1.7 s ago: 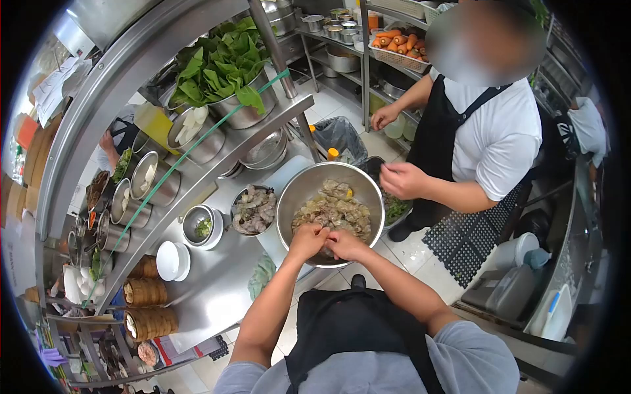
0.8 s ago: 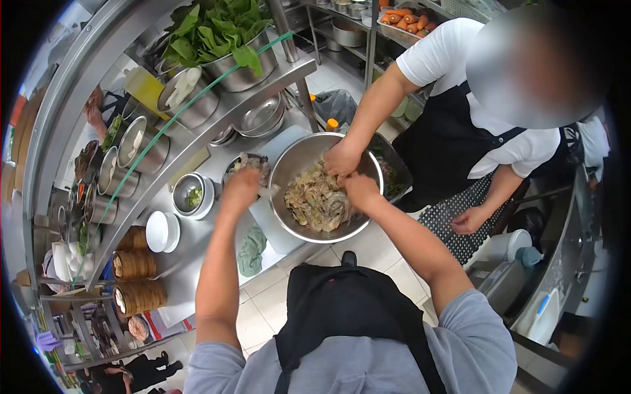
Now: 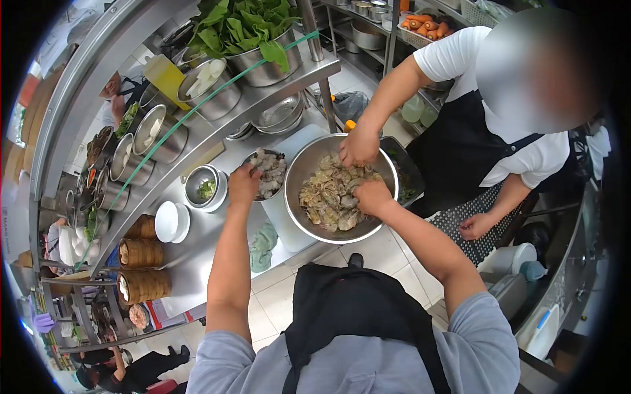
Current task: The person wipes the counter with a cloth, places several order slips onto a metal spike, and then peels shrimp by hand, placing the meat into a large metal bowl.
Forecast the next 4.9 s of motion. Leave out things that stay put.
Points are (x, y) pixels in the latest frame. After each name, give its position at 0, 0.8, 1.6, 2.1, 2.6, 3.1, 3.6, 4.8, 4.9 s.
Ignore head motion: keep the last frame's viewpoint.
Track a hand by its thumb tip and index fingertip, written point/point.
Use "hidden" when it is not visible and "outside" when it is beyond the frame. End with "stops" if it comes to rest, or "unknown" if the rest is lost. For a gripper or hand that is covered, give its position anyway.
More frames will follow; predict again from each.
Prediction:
raw grey shrimp: hidden (337, 182) (338, 192) (344, 195) (338, 181) (312, 182) (329, 189) (343, 186) (344, 187)
left hand: (261, 171)/(254, 167) (334, 186)/(338, 184) (328, 189)/(328, 185) (327, 179)/(326, 172) (321, 199)/(320, 195) (300, 183)/(302, 177) (324, 192)/(327, 179) (333, 191)/(339, 196) (331, 190)/(337, 192)
right hand: (363, 200)/(360, 196) (349, 183)/(350, 176) (338, 180)/(343, 192) (345, 194)/(349, 201) (343, 181)/(345, 190) (323, 179)/(325, 177) (330, 188)/(328, 195) (349, 182)/(355, 178) (353, 183)/(359, 183)

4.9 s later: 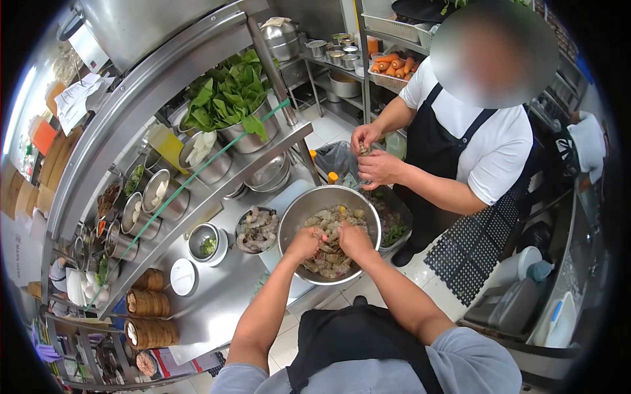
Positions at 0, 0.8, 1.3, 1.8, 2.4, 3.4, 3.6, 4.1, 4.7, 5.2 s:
raw grey shrimp: (330, 233) (330, 235) (331, 231) (326, 227) (328, 223) (318, 235) (321, 245) (328, 226) (301, 232) (279, 237)
left hand: (319, 238)/(325, 239) (329, 232)/(327, 227) (331, 230)/(336, 222) (331, 227)/(335, 228) (312, 231)/(313, 220) (311, 228)/(313, 228) (315, 232)/(315, 234) (325, 223)/(324, 224) (318, 244)/(314, 240) (273, 221)/(273, 222)
right hand: (338, 229)/(344, 228) (332, 229)/(335, 236) (338, 222)/(334, 226) (339, 226)/(338, 239) (340, 221)/(339, 231) (322, 237)/(323, 233) (324, 243)/(323, 247) (327, 231)/(327, 236) (347, 241)/(344, 240) (345, 251)/(345, 244)

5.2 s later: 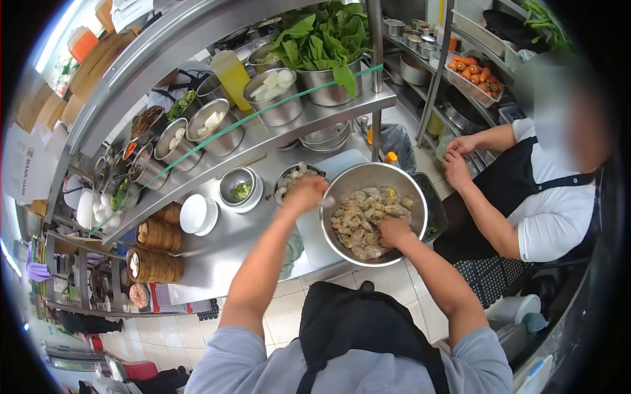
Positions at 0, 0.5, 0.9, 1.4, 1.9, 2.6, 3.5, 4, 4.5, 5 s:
raw grey shrimp: hidden hidden (375, 218) (376, 196) (377, 204) (378, 204) (378, 157) hidden hidden hidden
left hand: (326, 184)/(324, 185) (327, 190)/(322, 189) (376, 210)/(376, 215) (369, 201)/(367, 191) (373, 208)/(373, 205) (376, 208)/(374, 200) (388, 159)/(388, 155) (372, 193)/(370, 189) (359, 216)/(358, 208) (381, 216)/(384, 205)
right hand: (384, 236)/(385, 229) (387, 236)/(389, 231) (378, 225)/(385, 220) (383, 194)/(385, 191) (387, 190)/(384, 199) (379, 196)/(378, 207) (388, 215)/(390, 209) (395, 200)/(396, 198) (376, 204)/(376, 202) (384, 209)/(379, 216)

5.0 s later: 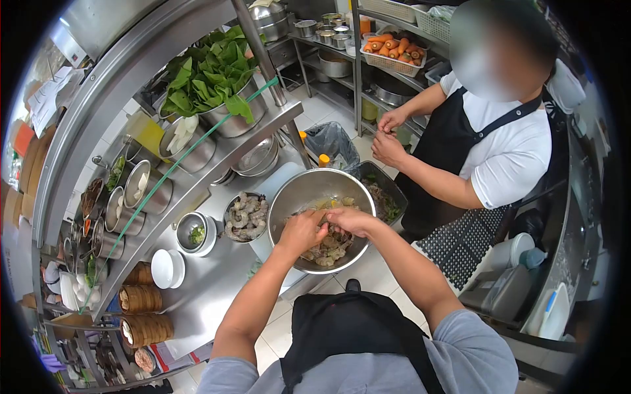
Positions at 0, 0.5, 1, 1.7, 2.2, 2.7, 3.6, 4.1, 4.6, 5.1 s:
left hand: (324, 222)/(324, 210) (322, 223)/(323, 212) (313, 216)/(317, 213) (317, 213)/(321, 213) (312, 211)/(315, 209) (309, 211)/(311, 209) (312, 215)/(311, 209) (319, 217)/(324, 204) (324, 221)/(321, 218) (322, 211)/(326, 208)
right hand: (326, 214)/(324, 222) (322, 216)/(318, 224) (320, 218)/(321, 228) (330, 200)/(323, 213) (326, 200)/(324, 208) (322, 200)/(323, 208) (324, 207)/(326, 224) (332, 210)/(332, 219) (328, 215)/(333, 221) (330, 204)/(333, 208)

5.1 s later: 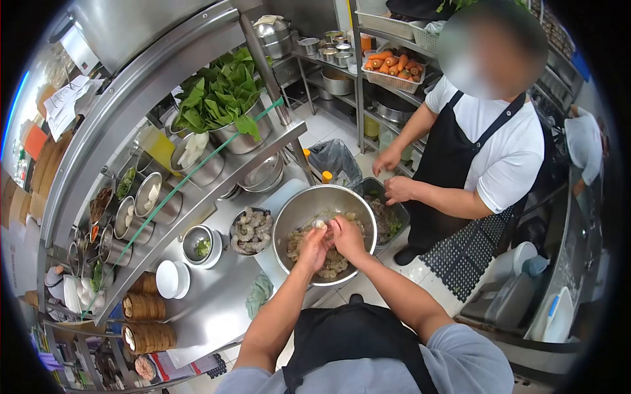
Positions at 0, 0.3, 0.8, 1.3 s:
right hand: (332, 219)/(335, 223) (330, 222)/(331, 233) (334, 232)/(331, 228) (326, 234)/(324, 229)

